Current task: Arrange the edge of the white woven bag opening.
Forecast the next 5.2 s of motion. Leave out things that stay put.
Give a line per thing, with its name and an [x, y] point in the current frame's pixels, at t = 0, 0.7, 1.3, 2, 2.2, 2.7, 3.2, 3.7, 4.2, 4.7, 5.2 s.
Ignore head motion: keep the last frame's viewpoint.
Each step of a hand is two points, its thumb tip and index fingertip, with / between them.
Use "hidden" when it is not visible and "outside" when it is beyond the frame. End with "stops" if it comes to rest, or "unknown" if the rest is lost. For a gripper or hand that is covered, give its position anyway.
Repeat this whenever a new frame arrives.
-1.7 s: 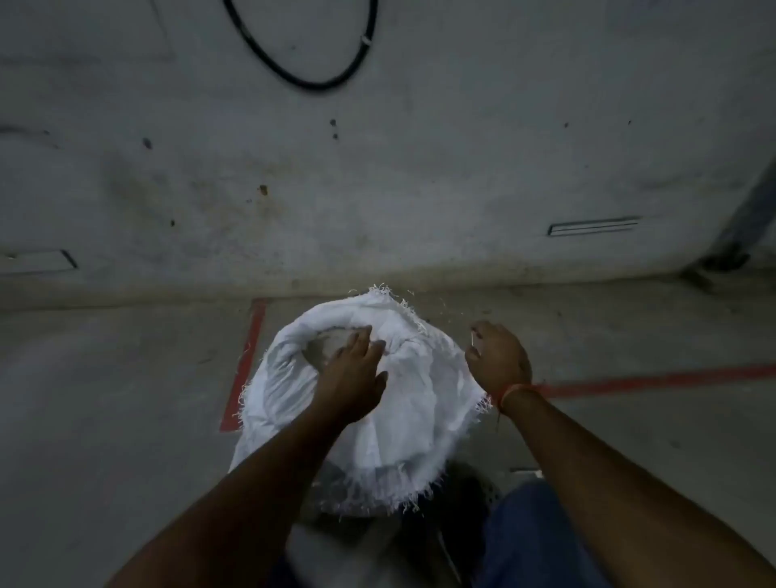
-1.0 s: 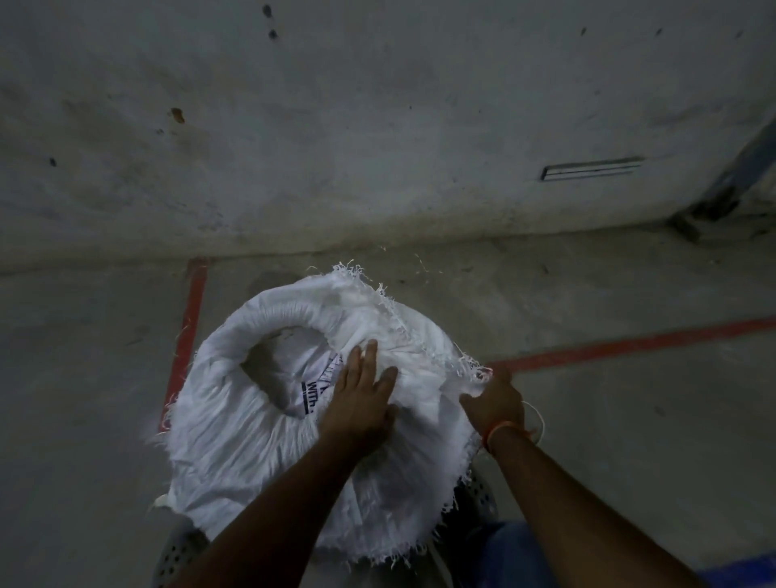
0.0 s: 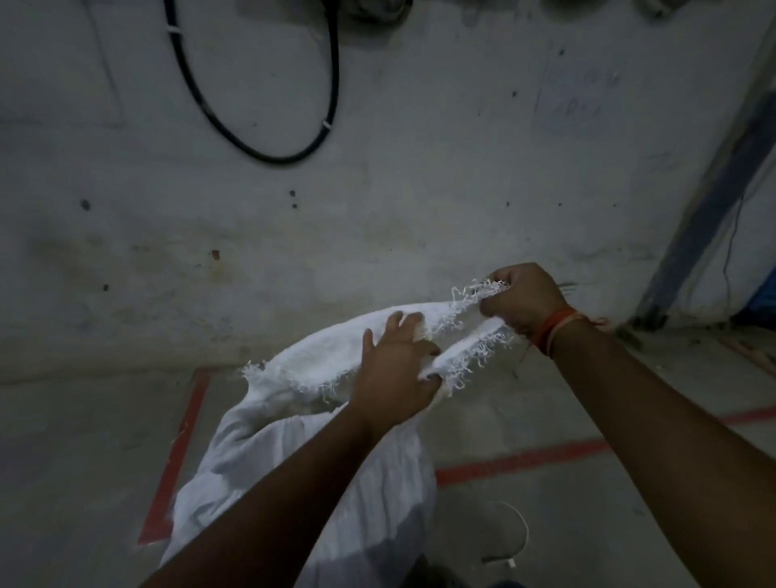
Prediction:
white woven bag: [327, 467] [341, 433] [344, 441] [345, 439] [342, 443] [348, 445] [335, 444] [334, 464] [319, 483] [312, 450] [311, 423]
left hand: [440, 376]/[440, 351] [383, 305]/[383, 295] [401, 329]/[399, 309] [320, 333]/[315, 327] [307, 343]/[328, 345] [338, 356]/[331, 362] [339, 330]/[339, 335] [345, 392]/[319, 373] [329, 437]/[309, 397] [298, 383]/[272, 380] [297, 333]/[280, 358]
right hand: [481, 309]/[481, 289] [454, 288]/[451, 277] [409, 324]/[408, 304] [437, 324]/[437, 309] [442, 319]/[440, 309] [448, 314]/[444, 312] [336, 374]/[342, 351] [384, 337]/[383, 318] [377, 349]/[377, 322] [373, 343]/[383, 364] [342, 351]/[348, 334]

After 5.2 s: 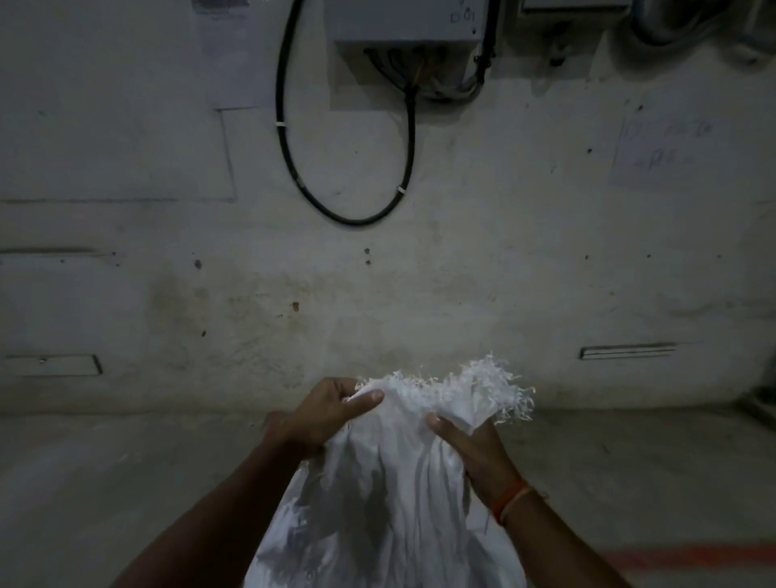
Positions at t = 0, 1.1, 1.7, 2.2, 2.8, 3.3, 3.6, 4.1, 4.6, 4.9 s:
white woven bag: [394, 497] [379, 530] [387, 547] [381, 564] [374, 538] [374, 496] [372, 500] [380, 485] [384, 492] [388, 502]
left hand: [382, 398]/[365, 422] [318, 470]/[314, 444] [263, 528]/[263, 535] [307, 486]/[312, 488] [232, 388]/[230, 404] [278, 398]/[255, 383] [351, 432]/[352, 415] [317, 406]/[311, 410] [365, 399]/[368, 393] [412, 475]/[401, 427]
right hand: [426, 420]/[430, 401] [419, 425]/[429, 406] [426, 427]/[433, 415] [434, 432]/[441, 418] [448, 439]/[449, 425] [434, 422]/[421, 416] [404, 422]/[404, 406] [420, 412]/[419, 396] [391, 396]/[393, 382] [387, 392]/[386, 388]

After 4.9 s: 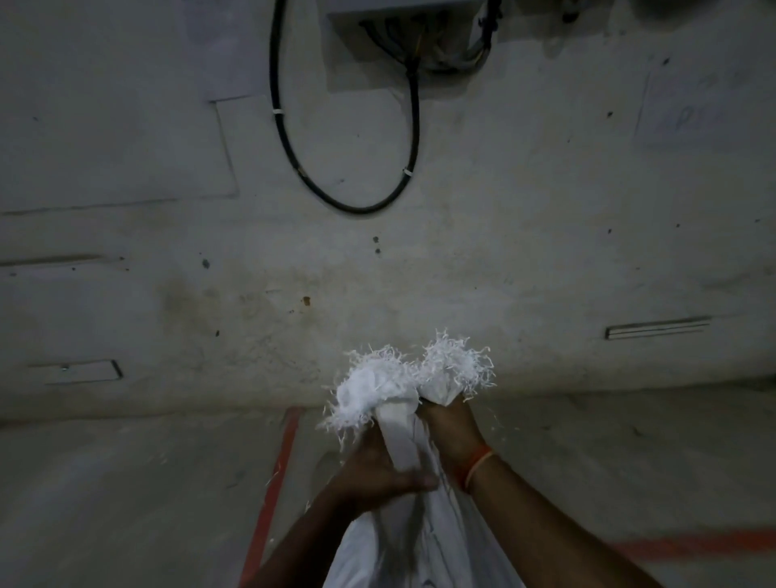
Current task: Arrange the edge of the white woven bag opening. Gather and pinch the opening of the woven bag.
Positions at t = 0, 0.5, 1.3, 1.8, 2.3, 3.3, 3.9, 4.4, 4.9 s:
white woven bag: [415, 509] [426, 494] [436, 531] [403, 538] [398, 537] [401, 536] [398, 546] [402, 550] [399, 553]
left hand: [440, 479]/[425, 428] [427, 406]/[415, 394] [446, 521]/[405, 444] [438, 517]/[415, 469] [404, 459]/[400, 458] [409, 431]/[407, 434] [419, 504]/[403, 465] [433, 519]/[416, 469] [409, 489]/[404, 483]
right hand: [406, 389]/[405, 384] [420, 417]/[441, 372] [412, 444]/[415, 428] [394, 440]/[400, 424] [397, 513]/[414, 438] [398, 486]/[407, 469] [386, 474]/[396, 467] [389, 466]/[402, 458] [389, 480]/[405, 457]

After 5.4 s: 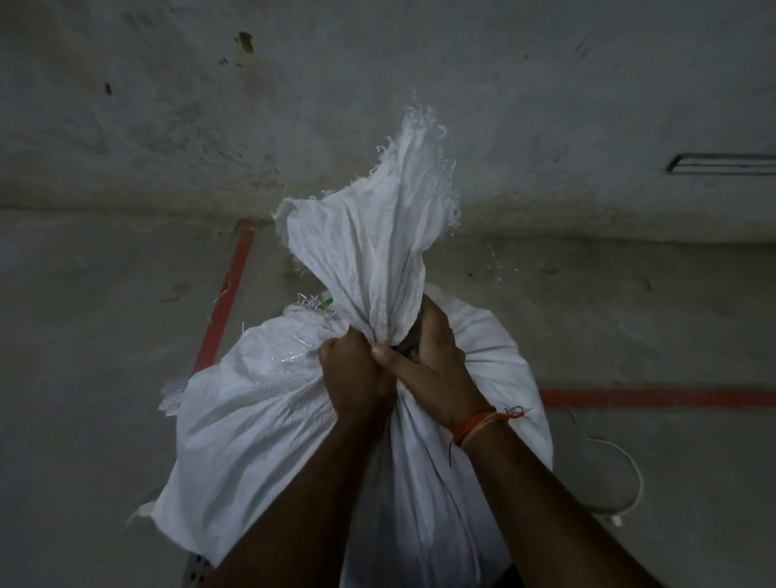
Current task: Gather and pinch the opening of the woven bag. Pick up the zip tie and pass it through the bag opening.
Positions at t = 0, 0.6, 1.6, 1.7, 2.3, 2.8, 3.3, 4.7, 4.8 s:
white woven bag: [370, 418] [372, 464] [324, 396] [324, 396] [324, 396] [324, 396] [324, 396] [375, 421] [375, 425]
white zip tie: [638, 474] [638, 474] [638, 474] [646, 483] [656, 441] [606, 324] [554, 318] [228, 327] [259, 328]
left hand: [385, 347]/[375, 353] [428, 385]/[352, 320] [640, 490]/[634, 479] [636, 490]/[623, 478] [621, 468]/[625, 466] [646, 384]/[679, 413] [504, 376]/[473, 359] [425, 347]/[354, 294] [418, 355]/[376, 306]
right hand: [372, 346]/[406, 293] [423, 390]/[459, 325] [630, 525]/[640, 508] [609, 526]/[624, 506] [627, 509]/[643, 482] [685, 441]/[699, 430] [564, 353]/[528, 363] [408, 354]/[401, 348] [402, 357]/[395, 346]

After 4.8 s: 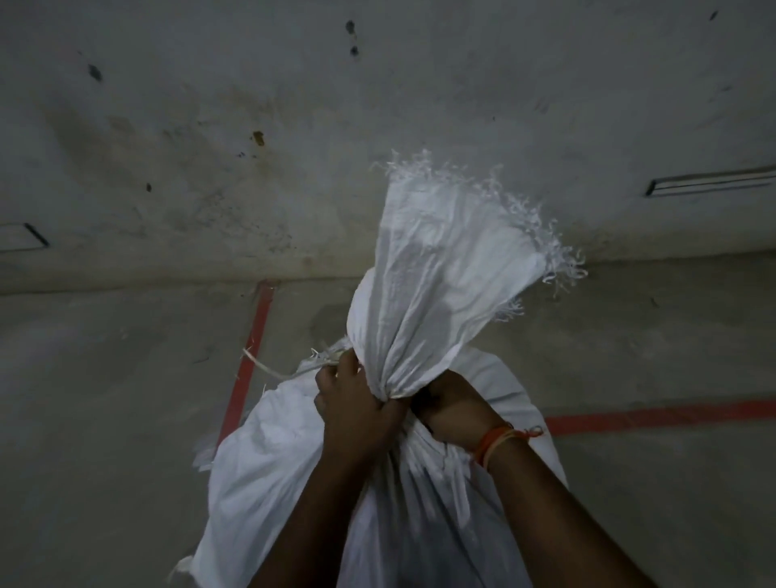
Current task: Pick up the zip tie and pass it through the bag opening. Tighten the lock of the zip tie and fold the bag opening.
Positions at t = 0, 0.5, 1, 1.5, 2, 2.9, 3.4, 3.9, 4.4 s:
white woven bag: [386, 455] [380, 500] [375, 520] stops
white zip tie: [279, 375] [420, 452] [426, 532] [435, 489] [423, 485] [421, 475] [426, 477] [431, 482] [416, 470]
left hand: [410, 384]/[375, 347] [399, 443]/[335, 412] [387, 522]/[398, 512] [428, 473]/[414, 458] [404, 458]/[383, 466] [413, 455]/[402, 466] [418, 460]/[405, 473] [428, 461]/[414, 474] [406, 452]/[409, 453]
right hand: [400, 389]/[395, 380] [416, 450]/[423, 436] [429, 511]/[420, 486] [453, 487]/[430, 454] [448, 484]/[428, 453] [440, 482]/[421, 439] [430, 482]/[415, 433] [421, 485]/[412, 419] [436, 458]/[426, 449]

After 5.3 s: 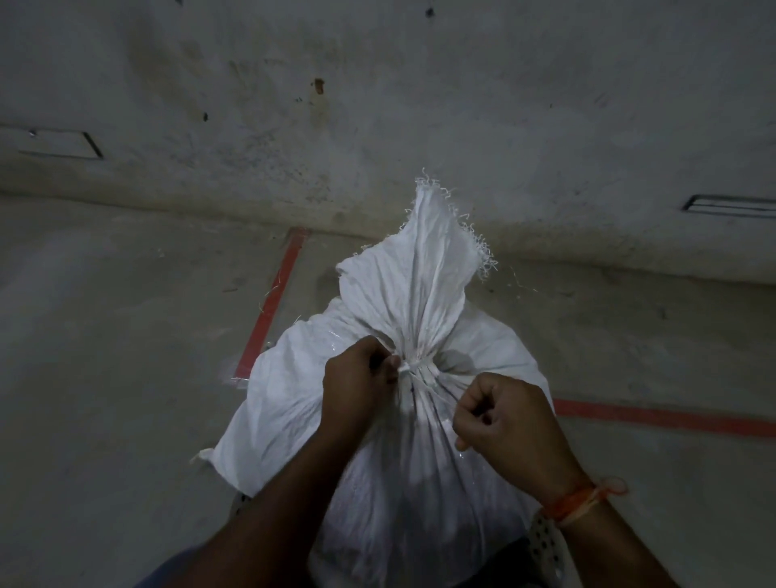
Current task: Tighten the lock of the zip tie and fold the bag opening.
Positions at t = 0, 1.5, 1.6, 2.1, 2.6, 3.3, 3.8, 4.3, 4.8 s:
white woven bag: [390, 424] [390, 424] [390, 424] [390, 424] [390, 424] [390, 424] [390, 424] [390, 424] [427, 354]
white zip tie: [415, 369] [424, 366] [423, 366] [420, 360] [416, 359] [415, 366] [411, 363] [421, 353] [421, 353]
left hand: [397, 354]/[390, 368] [413, 354]/[421, 352] [414, 356]/[422, 353] [393, 344]/[415, 349] [401, 356]/[411, 354] [405, 364]/[412, 363] [393, 353]/[396, 355] [390, 304]/[373, 315] [475, 203]/[448, 188]
right hand: [461, 419]/[464, 423] [438, 375]/[449, 383] [429, 373]/[444, 384] [415, 372]/[434, 371] [433, 368]/[434, 364] [412, 393]/[407, 347] [417, 370]/[415, 361] [462, 322]/[469, 321] [431, 232]/[436, 189]

